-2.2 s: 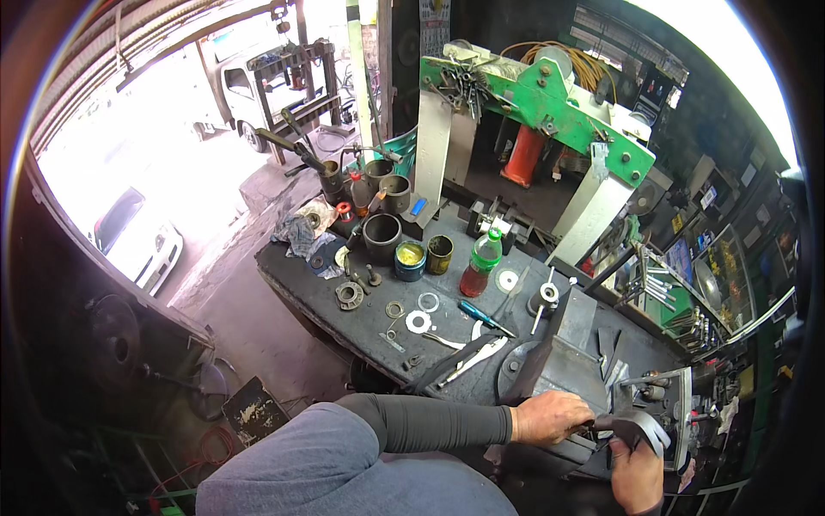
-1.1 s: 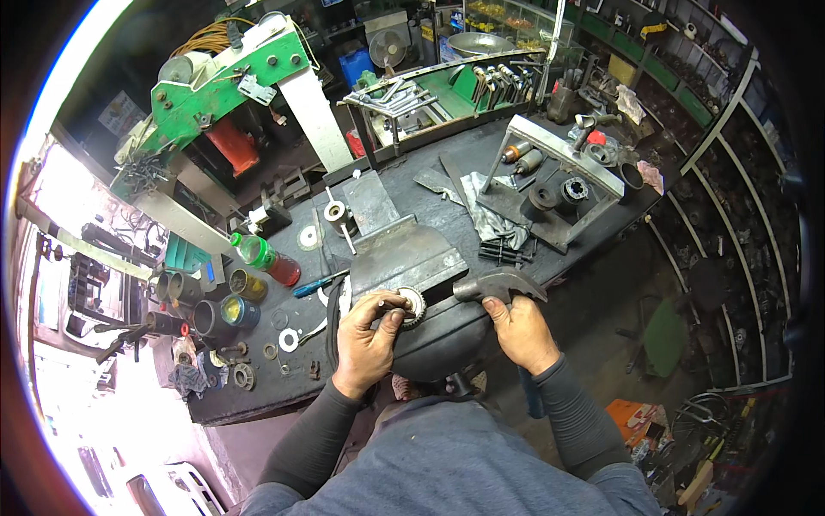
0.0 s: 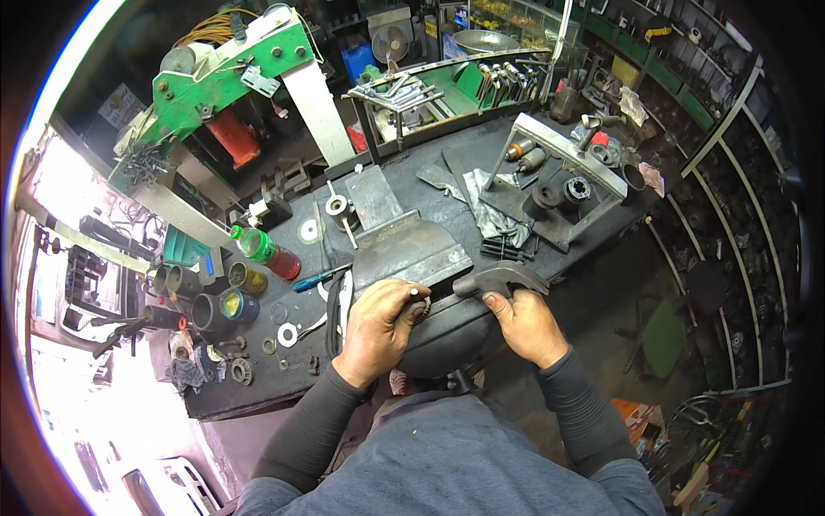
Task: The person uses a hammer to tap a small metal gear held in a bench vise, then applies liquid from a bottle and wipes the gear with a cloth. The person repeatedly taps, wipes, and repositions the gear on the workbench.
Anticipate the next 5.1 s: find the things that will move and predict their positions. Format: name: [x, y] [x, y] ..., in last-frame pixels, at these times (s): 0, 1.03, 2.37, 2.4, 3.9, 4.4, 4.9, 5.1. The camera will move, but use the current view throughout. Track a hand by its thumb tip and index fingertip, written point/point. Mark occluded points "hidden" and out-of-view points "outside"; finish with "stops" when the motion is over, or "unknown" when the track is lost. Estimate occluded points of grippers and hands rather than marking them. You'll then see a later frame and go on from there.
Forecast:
claw hammer with blue handle: [504, 281] [460, 281] [501, 263] [503, 268] [489, 239] [464, 282] [470, 270] [466, 270]
thin steel punch: [414, 295] [427, 307] [416, 306] [404, 299] [433, 301] [436, 306] [439, 293] [439, 301]
left hand: [420, 307]/[422, 294] [434, 316]/[433, 299] [417, 303]/[418, 293] [411, 297]/[412, 289] [431, 315]/[433, 295] stops
right hand: [484, 295]/[490, 286] [441, 311]/[445, 288] [471, 295]/[467, 280] [476, 290]/[470, 280] [466, 287]/[468, 253] [447, 315]/[445, 290] [446, 312]/[444, 286] [450, 306]/[454, 281]

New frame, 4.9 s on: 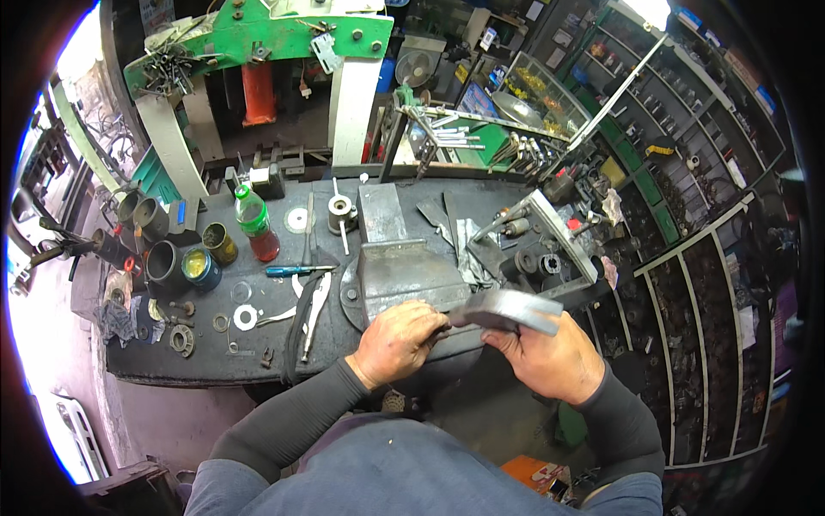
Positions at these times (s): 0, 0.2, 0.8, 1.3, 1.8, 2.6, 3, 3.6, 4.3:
claw hammer with blue handle: [508, 311] [514, 311] [509, 316] [488, 331] [493, 332] [520, 305] [499, 319] [518, 299] [503, 330]
thin steel punch: [443, 324] [443, 330] [392, 301] [408, 324] [411, 327] [435, 331] [430, 335] [429, 326] [389, 316]
left hand: [429, 342]/[443, 323] [435, 343]/[446, 326] [392, 300]/[395, 294] [414, 336]/[413, 315] [421, 337]/[432, 320] [425, 344]/[437, 328] [427, 344]/[436, 327] [431, 336]/[436, 321] [401, 321]/[397, 305]
right hand: [480, 341]/[479, 319] [495, 336]/[499, 317] [490, 323]/[480, 314] [471, 335]/[471, 322] [471, 334]/[469, 319] [496, 333]/[492, 307] [475, 344]/[471, 319] [494, 312]/[487, 294] [485, 333]/[481, 355]

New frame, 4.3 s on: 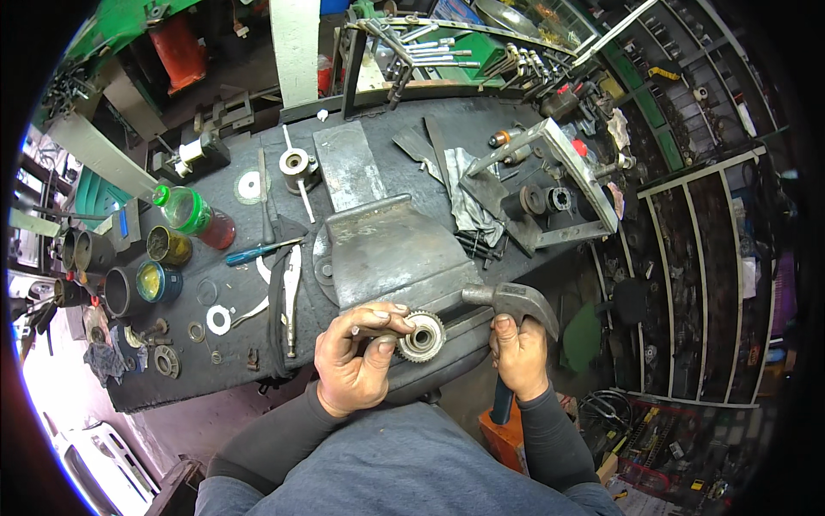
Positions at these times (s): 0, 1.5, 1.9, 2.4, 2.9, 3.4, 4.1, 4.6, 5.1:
claw hammer with blue handle: [518, 304] [501, 297] [511, 336] [545, 395] [491, 371] [509, 363] [509, 355] [523, 344] [493, 311]
thin steel punch: [374, 333] [379, 333] [394, 345] [410, 338] [409, 345] [423, 344] [427, 342] [429, 336] [385, 332]
left hand: [392, 338]/[382, 315] [391, 339]/[384, 326] [402, 348]/[406, 338] [407, 343]/[419, 332] [411, 349]/[419, 339] [428, 346]/[431, 333] [426, 349]/[427, 335] [424, 340]/[425, 324] [393, 339]/[389, 325]
right hand: [497, 315]/[492, 331] [479, 314]/[474, 295] [490, 364]/[479, 333] [507, 441]/[509, 399] [457, 405]/[449, 370] [481, 393]/[471, 367] [479, 385]/[474, 360] [491, 375]/[489, 341] [474, 330]/[473, 317]

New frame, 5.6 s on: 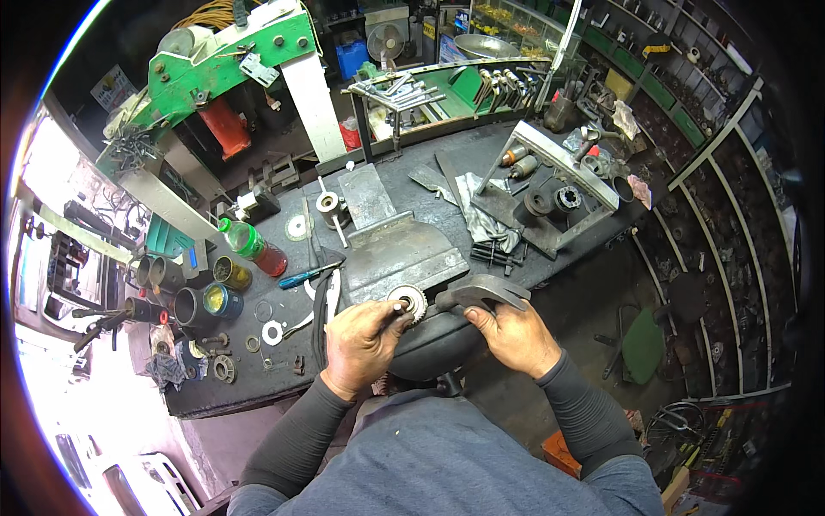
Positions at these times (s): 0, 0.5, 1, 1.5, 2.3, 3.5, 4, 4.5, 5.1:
claw hammer with blue handle: [485, 292] [447, 284] [445, 290] [523, 217] [471, 271] [511, 238] [577, 161] [513, 277] [527, 338]
thin steel punch: [397, 308] [404, 319] [402, 322] [411, 314] [427, 302] [417, 312] [416, 308] [339, 287] [274, 330]
left hand: [406, 319]/[403, 306] [408, 325]/[408, 309] [411, 321]/[409, 310] [417, 321]/[414, 304] [430, 310]/[430, 287] [423, 319]/[420, 304] [418, 319]/[418, 301] [350, 289]/[353, 281] [285, 335]/[276, 329]
right hand: [466, 308]/[465, 293] [425, 323]/[421, 294] [428, 328]/[424, 301] [473, 313]/[471, 297] [446, 302]/[441, 282] [459, 326]/[454, 294] [527, 312]/[521, 267] [487, 292]/[482, 280] [503, 346]/[509, 359]

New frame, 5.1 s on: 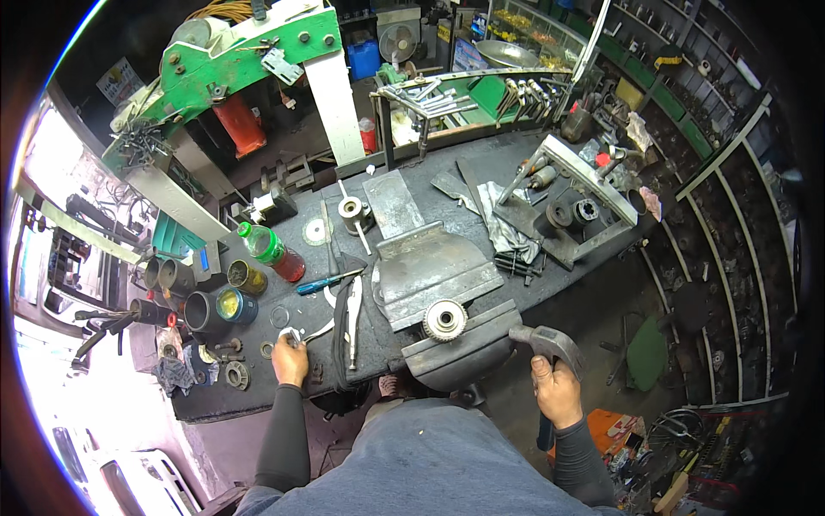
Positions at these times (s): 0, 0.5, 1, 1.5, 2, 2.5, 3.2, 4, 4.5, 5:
claw hammer with blue handle: [552, 348] [464, 394] [404, 384] [382, 311] [381, 308] [379, 334] stops
thin steel punch: [291, 337] [292, 313] stops
small round metal bearing: [198, 384] [198, 384] [198, 384] [199, 383] [192, 387] [181, 393] [296, 422] [258, 424] [263, 429] [276, 424]
left hand: [302, 341]/[292, 335] [313, 374]/[299, 351] [290, 461]/[268, 450] [224, 379]/[218, 374] [208, 366]/[214, 369] [203, 375]/[218, 361] [330, 418]/[343, 394] [299, 407]/[312, 398] [298, 408]/[308, 400] [301, 405]/[305, 392]
right hand: [533, 358]/[535, 369] [438, 417]/[440, 394] [412, 398]/[402, 377] [393, 327]/[389, 302] [384, 310]/[388, 285] [268, 395]/[247, 363] [331, 402]/[332, 380] [313, 394]/[316, 399] [314, 403]/[316, 406] [323, 391]/[329, 386]

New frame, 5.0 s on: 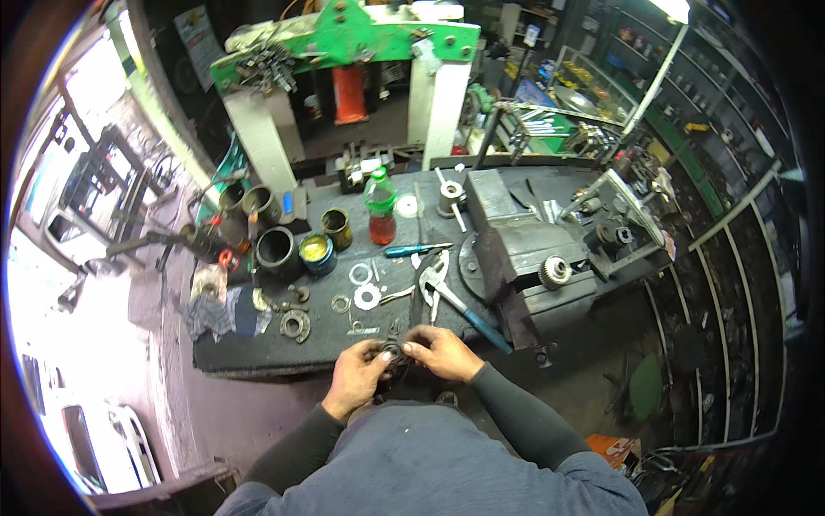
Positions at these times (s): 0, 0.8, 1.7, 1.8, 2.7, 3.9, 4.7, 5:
claw hammer with blue handle: [458, 304] [455, 303] [599, 270] [591, 259] [614, 241] [600, 247] [609, 286] [672, 259]
small round metal bearing: [392, 352] [346, 303] [547, 268] [546, 268] [553, 266] [551, 268] [553, 266] [559, 265]
left hand: [387, 353]/[387, 343] [357, 305]/[351, 292] [545, 286]/[537, 247] [548, 287]/[532, 237] [555, 286]/[536, 233] [550, 287]/[532, 228] [547, 289]/[552, 248] [615, 327]/[625, 266]
right hand: [408, 342]/[410, 340] [456, 322]/[456, 314] [599, 284]/[595, 266] [594, 274]/[592, 259] [596, 261]/[596, 249] [584, 262]/[584, 252] [605, 293]/[603, 282] [676, 273]/[656, 252]

